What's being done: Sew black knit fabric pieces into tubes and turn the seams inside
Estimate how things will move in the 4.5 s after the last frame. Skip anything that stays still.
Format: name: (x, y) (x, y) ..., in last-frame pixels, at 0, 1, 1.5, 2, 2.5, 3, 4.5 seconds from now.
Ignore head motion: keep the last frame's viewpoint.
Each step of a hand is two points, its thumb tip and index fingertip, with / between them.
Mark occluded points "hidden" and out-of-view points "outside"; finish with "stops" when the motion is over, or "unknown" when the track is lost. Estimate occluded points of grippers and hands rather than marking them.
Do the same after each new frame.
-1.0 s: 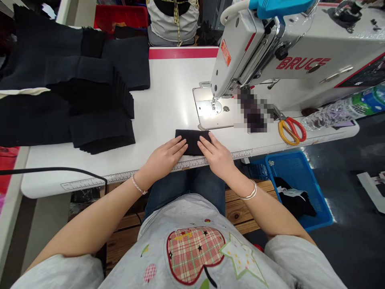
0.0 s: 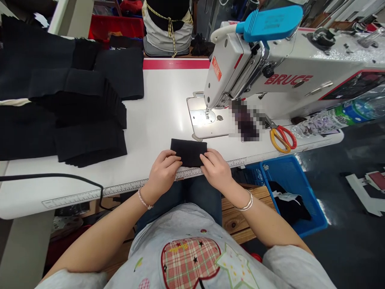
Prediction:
folded black knit fabric tube: (189, 153) (189, 153) (188, 154) (189, 157) (188, 155) (188, 155) (175, 153)
left hand: (177, 163)/(185, 165) (172, 178)/(183, 167) (185, 155)/(191, 150) (185, 158)/(193, 145) (185, 160)/(192, 144) (185, 163)/(195, 151) (172, 162)/(175, 142)
right hand: (204, 162)/(196, 156) (199, 179)/(200, 158) (193, 150)/(193, 146) (191, 154)/(190, 140) (190, 154)/(191, 140) (188, 157)/(192, 138) (170, 165)/(175, 139)

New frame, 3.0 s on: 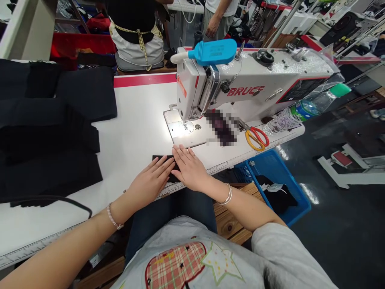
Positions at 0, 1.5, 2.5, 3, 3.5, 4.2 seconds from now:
folded black knit fabric tube: (170, 169) (155, 169) stops
left hand: (168, 178)/(176, 163) (153, 179)/(154, 158) (160, 186)/(163, 177) (161, 180)/(161, 181) (164, 176)/(169, 161) (164, 176)/(172, 161)
right hand: (170, 171)/(172, 150) (152, 183)/(154, 155) (172, 190)/(166, 173) (163, 167)/(165, 161) (164, 168)/(165, 156) (171, 175)/(170, 157)

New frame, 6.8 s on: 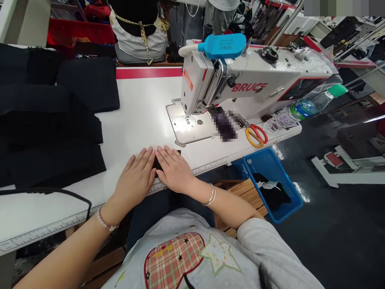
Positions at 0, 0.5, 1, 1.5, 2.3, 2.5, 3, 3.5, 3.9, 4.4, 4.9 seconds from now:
left hand: (154, 170)/(155, 152) (152, 169)/(154, 151) (154, 168)/(155, 150) (147, 176)/(153, 157) (143, 182)/(148, 164) (137, 184)/(142, 168) (146, 168)/(149, 151) (149, 167)/(154, 150) (151, 170)/(161, 152) (156, 171)/(168, 155) (159, 171)/(175, 154)

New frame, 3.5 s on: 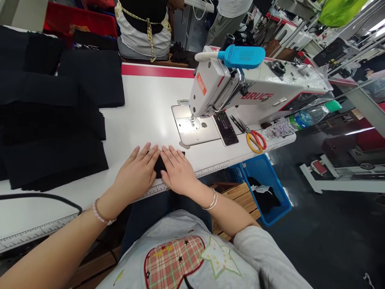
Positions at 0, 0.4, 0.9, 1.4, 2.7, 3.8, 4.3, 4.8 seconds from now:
folded black knit fabric tube: (164, 165) (165, 166) (166, 165) (168, 164) (162, 156) (160, 160) stops
left hand: (154, 168)/(159, 150) (155, 171)/(167, 153) (160, 173)/(173, 157) (164, 173)/(182, 156) (171, 181)/(175, 163) (172, 167)/(181, 156) (170, 165)/(181, 152) (170, 166)/(181, 152)
right hand: (162, 171)/(161, 152) (161, 172)/(167, 150) (162, 183)/(172, 151) (170, 182)/(176, 151) (176, 177)/(175, 162) (174, 183)/(174, 166) (176, 179)/(177, 166) (172, 180)/(176, 167)

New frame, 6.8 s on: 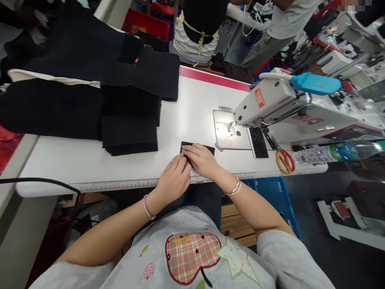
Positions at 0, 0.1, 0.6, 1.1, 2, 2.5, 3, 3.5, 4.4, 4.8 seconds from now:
folded black knit fabric tube: (198, 153) (197, 154) (197, 156) (197, 156) (192, 153) (133, 123) (131, 125) (131, 130) stops
left hand: (189, 172)/(192, 165) (189, 172)/(191, 164) (183, 178)/(193, 163) (179, 171)/(183, 158) (173, 167)/(176, 161) (96, 124)/(91, 115) (103, 127)/(96, 119) (82, 124)/(83, 120) (96, 140)/(101, 125) (111, 148)/(100, 126)
right hand: (188, 156)/(180, 153) (188, 156)/(181, 155) (187, 158)/(182, 153) (219, 152)/(219, 147) (203, 148)/(202, 147) (151, 117)/(148, 116) (147, 119)/(153, 116) (154, 116)/(157, 116) (117, 157)/(108, 126) (120, 159)/(111, 127)

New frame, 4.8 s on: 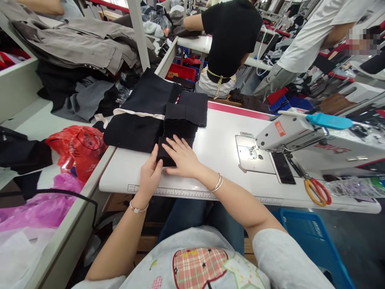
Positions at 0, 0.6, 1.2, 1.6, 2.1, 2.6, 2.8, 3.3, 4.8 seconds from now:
rectangular black knit fabric piece: (194, 102) (194, 106) (192, 107) (191, 107) (195, 101) (228, 180) (230, 181) (231, 189) (241, 189)
left hand: (162, 161)/(157, 145) (153, 163)/(147, 151) (154, 161)/(149, 150) (155, 162)/(150, 151) (155, 162)/(152, 151) (157, 173)/(156, 171) (181, 182)/(184, 182) (218, 172)/(218, 168) (235, 180)/(229, 176)
right hand: (164, 171)/(162, 146) (207, 120)/(204, 122) (203, 125)/(201, 127) (202, 125)/(202, 127) (209, 111)/(209, 108) (251, 204)/(244, 196) (253, 207)/(246, 200) (257, 221)/(253, 216) (266, 185)/(263, 183)

